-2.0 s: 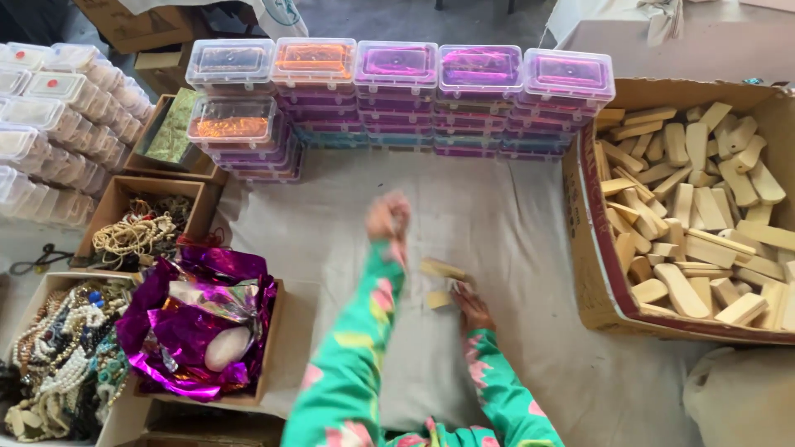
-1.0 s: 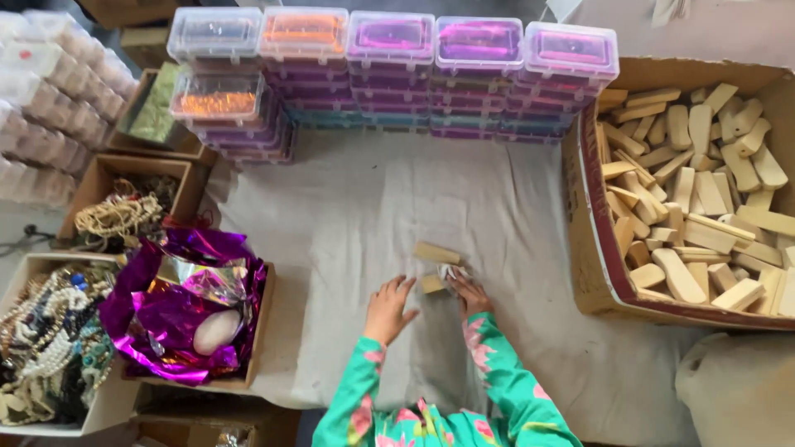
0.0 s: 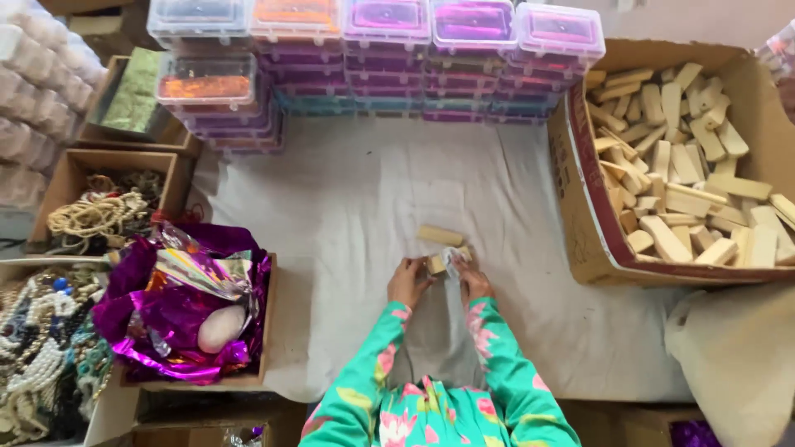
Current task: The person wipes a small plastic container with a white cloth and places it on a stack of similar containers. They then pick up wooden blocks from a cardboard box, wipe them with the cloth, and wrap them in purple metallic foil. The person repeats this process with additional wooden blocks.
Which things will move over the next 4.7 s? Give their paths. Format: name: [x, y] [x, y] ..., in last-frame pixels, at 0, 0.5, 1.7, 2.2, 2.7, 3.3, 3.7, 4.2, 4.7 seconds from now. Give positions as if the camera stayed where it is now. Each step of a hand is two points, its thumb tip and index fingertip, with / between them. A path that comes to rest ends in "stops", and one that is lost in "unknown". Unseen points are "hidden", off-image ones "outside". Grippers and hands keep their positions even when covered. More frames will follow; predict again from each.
small white cloth: [452, 258] [447, 258] [437, 246] [450, 241] [450, 240] [431, 257] stops
right hand: [465, 279]/[453, 261] [461, 274]/[453, 249] [460, 264]/[442, 243] [454, 271]/[437, 254] [465, 258]/[452, 242] [448, 274]/[436, 261] [459, 265]/[444, 249] [449, 279]/[434, 262] [452, 275]/[435, 262]

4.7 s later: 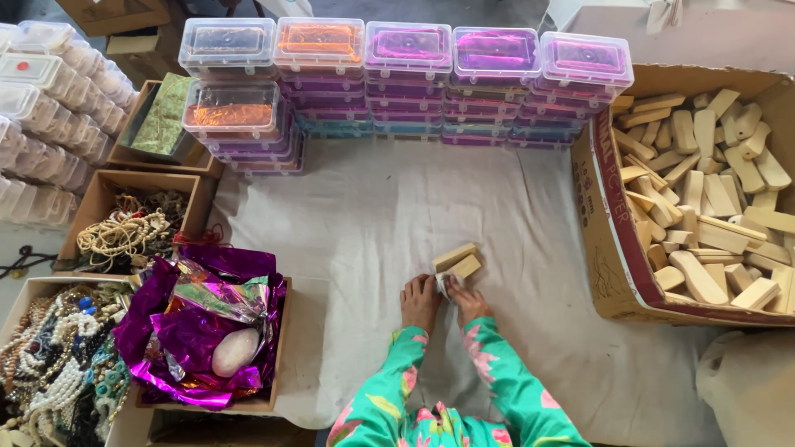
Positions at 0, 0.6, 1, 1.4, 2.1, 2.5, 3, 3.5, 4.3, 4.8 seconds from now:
small white cloth: [445, 283] [454, 271] [447, 283] [443, 282] [472, 264] [452, 277] [461, 268] [454, 272] [470, 297] [464, 272]
right hand: [463, 301]/[447, 286] [473, 291]/[457, 277] [468, 302]/[452, 287] [460, 301]/[445, 288] [484, 286]/[472, 267] [472, 299]/[456, 285] [472, 289]/[456, 268] [468, 287]/[455, 274] [465, 312]/[468, 297] [473, 286]/[467, 268]

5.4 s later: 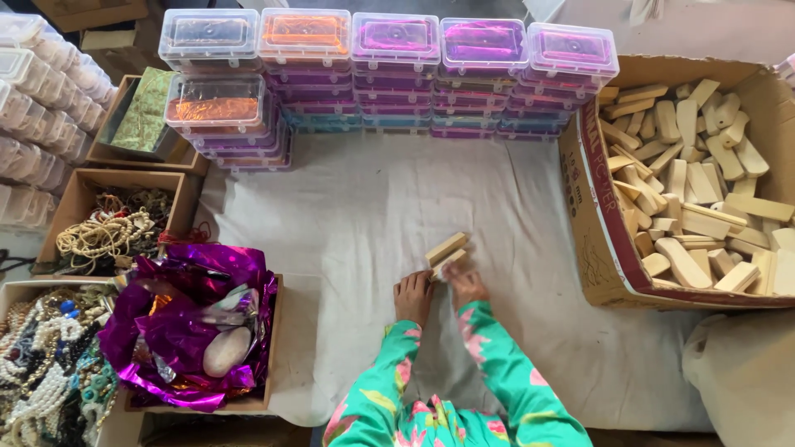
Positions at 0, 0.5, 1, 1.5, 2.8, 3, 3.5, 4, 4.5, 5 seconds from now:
small white cloth: [443, 272] [441, 277] [452, 260] [454, 260] [441, 272] [459, 258] [453, 263] [461, 285] [444, 271] [448, 279]
left hand: [434, 284]/[429, 271] [434, 284]/[429, 270] [433, 286]/[428, 271] [434, 285]/[428, 272] [432, 288]/[427, 271] [434, 285]/[429, 271] [432, 286]/[428, 270] [431, 286]/[428, 271] [442, 297]/[436, 276] [448, 295]/[437, 280]
right hand: [460, 282]/[446, 270] [454, 283]/[442, 269] [463, 267]/[451, 255] [462, 267]/[450, 256] [458, 282]/[436, 269] [471, 265]/[455, 252] [462, 275]/[447, 260] [470, 296]/[456, 285] [452, 285]/[440, 268] [453, 291]/[444, 274]

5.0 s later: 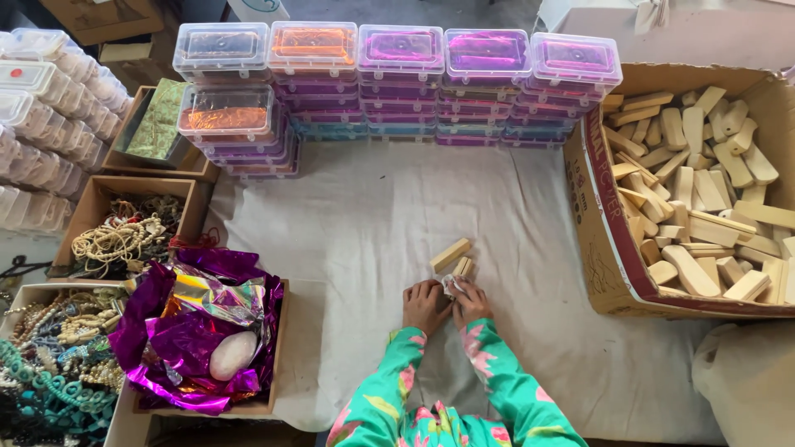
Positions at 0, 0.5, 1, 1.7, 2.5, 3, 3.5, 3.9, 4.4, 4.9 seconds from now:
small white cloth: [452, 287] [448, 287] [449, 292] [470, 273] [447, 286] [444, 285] [447, 284] [447, 286] [453, 280] [452, 280]
right hand: [457, 298]/[448, 282] [453, 291]/[448, 282] [459, 302]/[446, 291] [477, 283]/[466, 273] [452, 300]/[439, 286] [452, 297]/[438, 286] [454, 295]/[441, 283] [454, 295]/[441, 283] [460, 289]/[446, 277] [460, 291]/[446, 278]

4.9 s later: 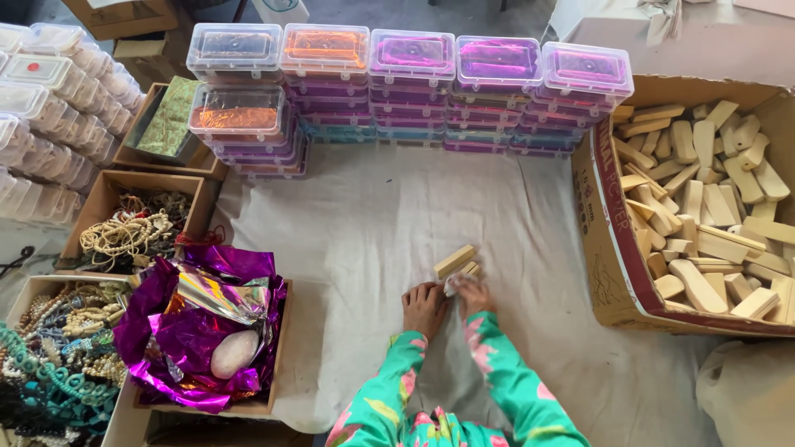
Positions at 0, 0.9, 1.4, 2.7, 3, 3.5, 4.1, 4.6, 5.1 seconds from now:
small white cloth: [456, 284] [468, 269] [476, 264] [463, 277] [457, 295] [454, 288] [468, 277] stops
light wooden block: [462, 276] [459, 280] [457, 279] [457, 278] [461, 281] [459, 286] stops
right hand: [464, 296]/[451, 283] [475, 283]/[462, 269] [483, 279]/[473, 261] [474, 290]/[457, 275] [459, 309]/[449, 294] [464, 300]/[451, 285] [480, 292]/[466, 274] [475, 295]/[459, 277] [472, 298]/[458, 282]

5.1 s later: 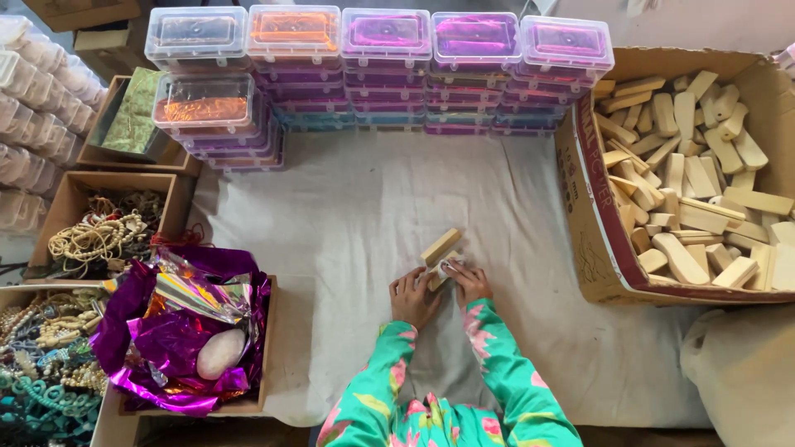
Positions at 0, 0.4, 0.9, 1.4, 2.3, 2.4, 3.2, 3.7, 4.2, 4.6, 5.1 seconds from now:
small white cloth: [451, 264] [452, 262] [451, 269] [445, 262] [471, 267] [471, 267] [463, 259] [460, 261] [459, 266] [462, 259] [459, 260]
light wooden block: [441, 276] [441, 271] [441, 270] [439, 270] [411, 231] [424, 227] stops
light wooden block: [441, 246] [441, 246] [441, 246] [441, 246] [441, 246] [441, 246] [447, 263] [449, 269] [449, 265] [448, 268] [446, 271]
left hand: [440, 292]/[431, 274] [435, 291]/[426, 270] [434, 290]/[429, 274] [435, 288]/[426, 274] [399, 257]/[388, 243] [400, 254]/[388, 238] [437, 280]/[427, 259] [437, 287]/[432, 274] stops
right hand: [459, 281]/[444, 266] [460, 282]/[444, 266] [460, 286]/[445, 270] [456, 277]/[441, 261] [473, 263]/[473, 250] [472, 263]/[474, 250] [463, 263]/[464, 251] [461, 273]/[453, 263] [460, 268]/[456, 259] [466, 265]/[461, 255] [467, 268]/[458, 257]

